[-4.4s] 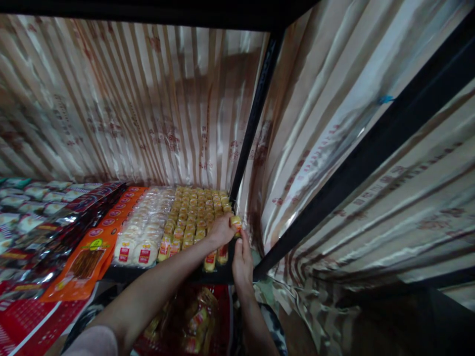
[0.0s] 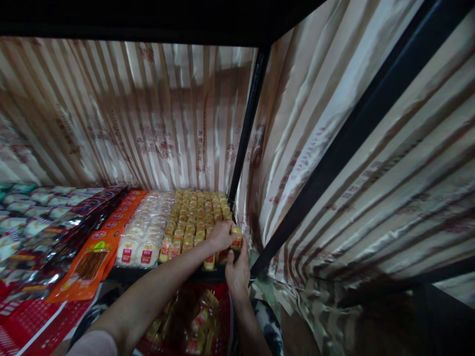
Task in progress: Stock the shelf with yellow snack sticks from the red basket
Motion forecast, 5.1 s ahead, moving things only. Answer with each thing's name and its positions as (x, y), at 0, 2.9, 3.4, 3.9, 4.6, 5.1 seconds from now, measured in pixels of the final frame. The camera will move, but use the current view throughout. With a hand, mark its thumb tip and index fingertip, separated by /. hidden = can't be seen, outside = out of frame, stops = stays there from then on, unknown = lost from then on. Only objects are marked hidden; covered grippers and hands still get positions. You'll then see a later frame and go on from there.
yellow snack stick: hidden hidden (193, 309) (200, 295) (224, 254) (236, 240)
left hand: (234, 234)/(235, 230) (186, 292)/(185, 288) (189, 311)/(192, 306) (194, 304)/(192, 285) (220, 254)/(227, 241) (236, 243)/(241, 235)

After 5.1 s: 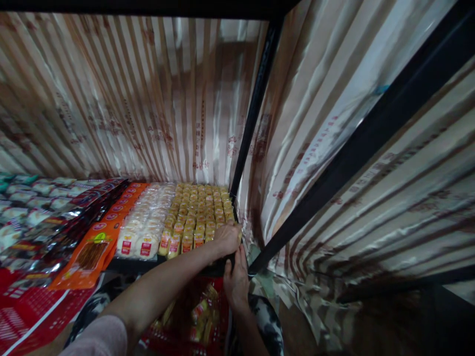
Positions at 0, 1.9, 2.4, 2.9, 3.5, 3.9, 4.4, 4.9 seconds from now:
yellow snack stick: hidden hidden hidden hidden (189, 296) (207, 276) (232, 248) (233, 245)
left hand: (237, 238)/(242, 230) (161, 286)/(163, 284) (165, 293)/(169, 290) unknown

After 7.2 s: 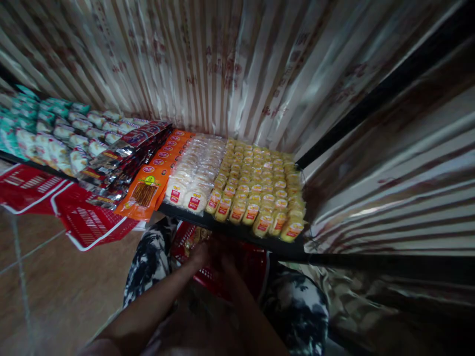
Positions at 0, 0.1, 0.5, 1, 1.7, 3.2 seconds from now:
yellow snack stick: hidden hidden (229, 261) (244, 267) (270, 251) (287, 244)
left hand: (208, 255)/(212, 253) (210, 258)/(218, 256) (215, 266)/(224, 265) (228, 268)/(230, 254) (258, 249)/(255, 234) (261, 255)/(275, 251)

